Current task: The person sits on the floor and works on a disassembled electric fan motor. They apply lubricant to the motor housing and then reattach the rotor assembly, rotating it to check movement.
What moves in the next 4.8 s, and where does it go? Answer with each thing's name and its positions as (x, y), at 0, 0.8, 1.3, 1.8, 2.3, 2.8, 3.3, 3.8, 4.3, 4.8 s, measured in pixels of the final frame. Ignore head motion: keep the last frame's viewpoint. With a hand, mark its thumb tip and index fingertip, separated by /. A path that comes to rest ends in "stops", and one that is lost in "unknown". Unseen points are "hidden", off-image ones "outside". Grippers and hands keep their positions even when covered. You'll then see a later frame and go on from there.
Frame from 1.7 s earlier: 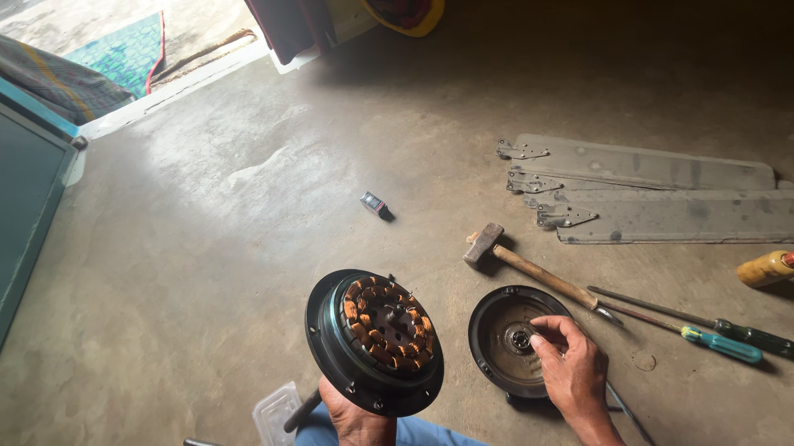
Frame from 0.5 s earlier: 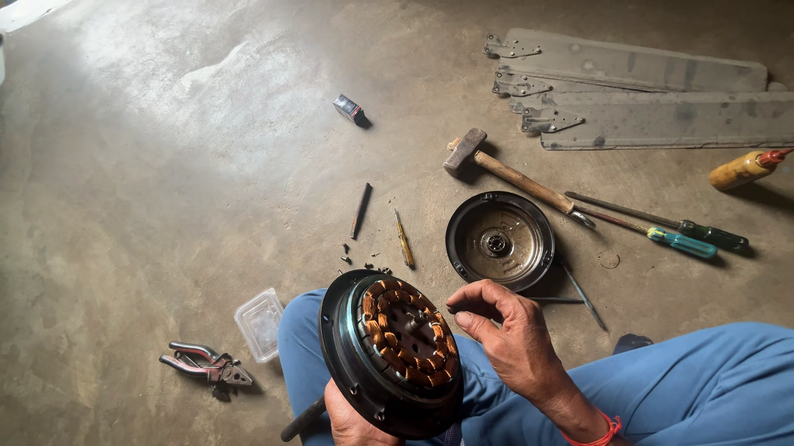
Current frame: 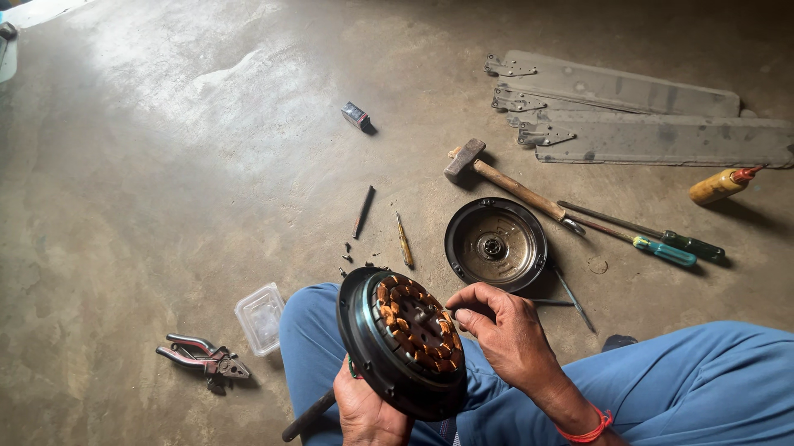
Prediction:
fan motor with copper windings and downrod: (401, 343) (401, 349) (402, 350) (401, 350) (399, 351) (398, 350) (397, 350) (388, 355) (380, 349) (378, 344)
left hand: (359, 340)/(382, 325) (356, 348)/(378, 333) (356, 350)/(378, 337) (355, 349)/(377, 338) (354, 348)/(377, 339) (353, 347)/(376, 335) (352, 348)/(375, 338) (346, 352)/(370, 336) (340, 351)/(361, 336) (340, 353)/(360, 339)
right hand: (459, 311)/(450, 305) (456, 309)/(446, 302) (453, 311)/(445, 304) (456, 308)/(447, 302) (453, 310)/(443, 304) (456, 310)/(445, 305) (456, 308)/(446, 304) (548, 258)/(561, 246) (537, 256)/(545, 252) (534, 253)/(546, 245)

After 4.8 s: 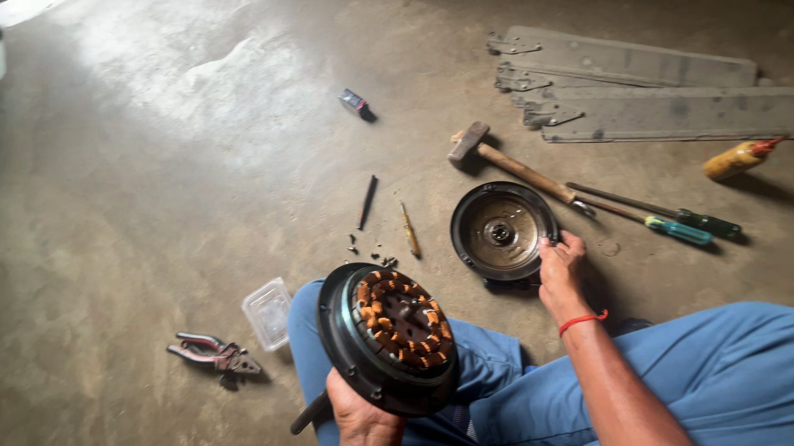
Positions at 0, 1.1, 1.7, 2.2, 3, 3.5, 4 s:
fan motor with copper windings and downrod: (387, 338) (393, 336) (376, 333) (381, 339) (416, 343) (421, 340) (434, 338)
round black motor housing cover: (504, 232) (494, 234) (529, 183) (521, 256) (504, 303) (480, 305) (484, 308)
left hand: (349, 349)/(368, 333) (339, 347)/(355, 332) (338, 342)/(352, 329) (329, 350)/(343, 334) (358, 332)/(371, 330) (362, 329)/(380, 327) (371, 329)/(393, 326)
right hand: (542, 238)/(554, 229) (537, 237)/(535, 225) (497, 261)/(496, 208) (517, 289)/(532, 253) (534, 313)/(532, 296) (509, 315)/(507, 289) (502, 307)/(492, 280)

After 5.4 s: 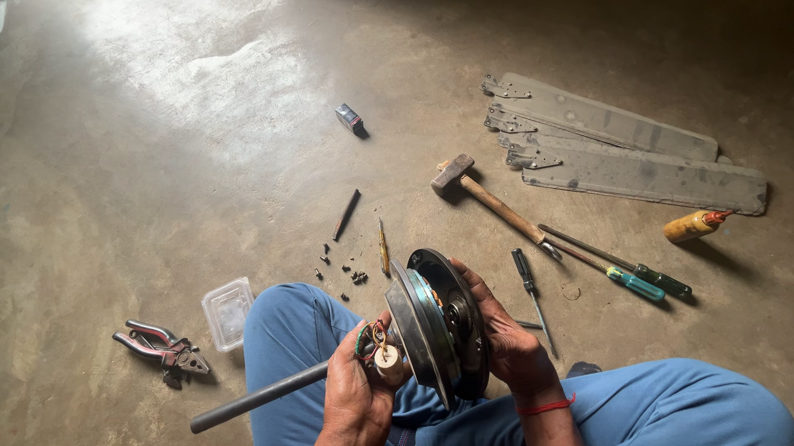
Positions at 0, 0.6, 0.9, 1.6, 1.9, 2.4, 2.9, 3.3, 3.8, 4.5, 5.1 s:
fan motor with copper windings and downrod: (419, 332) (421, 331) (421, 330) (423, 332) (423, 332) (425, 330) (424, 327) (430, 328) (441, 320) (474, 290) (485, 289)
round black motor housing cover: (454, 323) (455, 324) (456, 321) (457, 324) (456, 324) (456, 324) (457, 322) (457, 324) (470, 318) (483, 303) (487, 301)
left hand: (360, 325)/(389, 317) (360, 324)/(390, 315) (361, 323)/(390, 315) (362, 322)/(392, 315) (362, 321)/(393, 313) (364, 322)/(392, 311) (365, 315)/(392, 312) (370, 314)/(395, 310) (376, 303)/(397, 307) (457, 302)/(436, 248) (471, 284)/(463, 232)
right hand: (489, 336)/(451, 265) (479, 335)/(452, 268) (491, 337)/(454, 264) (490, 340)/(454, 266) (490, 336)/(453, 267) (518, 317)/(450, 269) (507, 336)/(452, 268) (484, 297)/(455, 266) (467, 324)/(462, 294) (472, 308)/(490, 283) (522, 298)/(500, 272)

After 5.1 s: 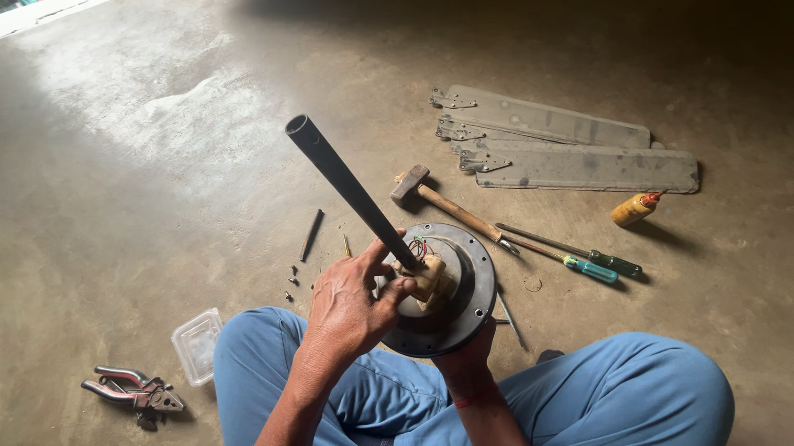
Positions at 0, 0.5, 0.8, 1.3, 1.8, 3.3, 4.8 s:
fan motor with copper windings and downrod: (432, 289) (424, 289) (422, 293) (415, 294) (407, 292) (368, 278) (369, 287)
round black motor housing cover: (435, 300) (429, 300) (427, 302) (425, 303) (424, 300) (395, 277) (393, 277)
left hand: (409, 285)/(399, 237) (412, 301)/(383, 240) (418, 312)/(391, 240) (436, 313)/(362, 242) (419, 299)/(359, 248) (346, 271)/(368, 252) (350, 293)/(368, 281)
right hand: (474, 294)/(451, 272) (461, 295)/(441, 275) (464, 294)/(439, 274) (453, 295)/(427, 282) (454, 290)/(425, 282) (395, 293)/(421, 235) (392, 290)/(421, 214)

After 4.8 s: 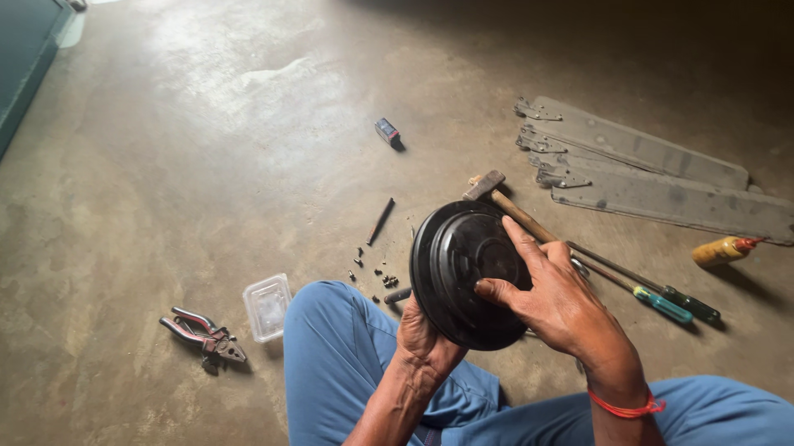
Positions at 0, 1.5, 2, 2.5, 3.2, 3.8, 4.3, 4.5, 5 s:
fan motor with copper windings and downrod: (449, 280) (466, 304) (467, 316) (462, 320) (459, 322) (457, 321) stops
round black motor housing cover: (475, 275) (485, 308) (483, 325) (479, 329) (479, 328) (478, 327) stops
left hand: (429, 282)/(448, 274) (457, 299)/(434, 269) (467, 295)/(431, 270) (464, 296)/(425, 277) (450, 291)/(425, 283) (442, 292)/(426, 285) (438, 293)/(422, 287) stops
right hand: (477, 287)/(511, 218) (522, 302)/(485, 268) (532, 309)/(472, 297) (521, 320)/(468, 309) (509, 329)/(474, 313) (499, 334)/(480, 288) (491, 332)/(482, 276) (496, 331)/(481, 271) (499, 317)/(479, 269)

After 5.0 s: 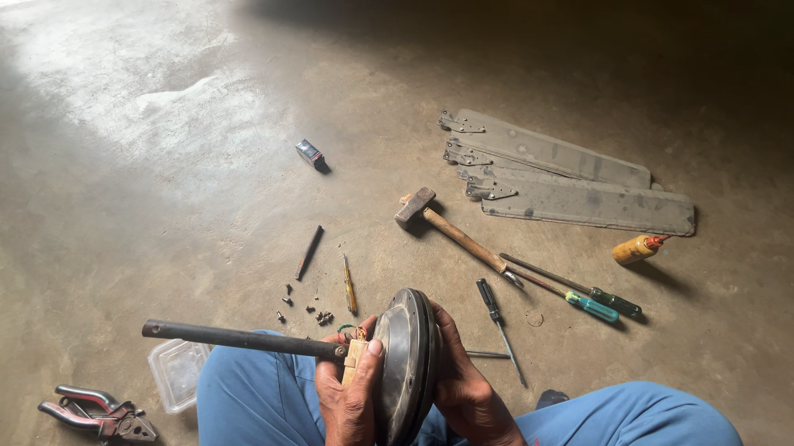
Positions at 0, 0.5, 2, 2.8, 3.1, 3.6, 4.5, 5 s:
right hand: (439, 371)/(417, 307) (446, 363)/(418, 317) (450, 357)/(419, 350) (427, 384)/(414, 316) (426, 374)/(416, 301) (450, 336)/(421, 315) (432, 372)/(416, 324) (444, 333)/(412, 312)

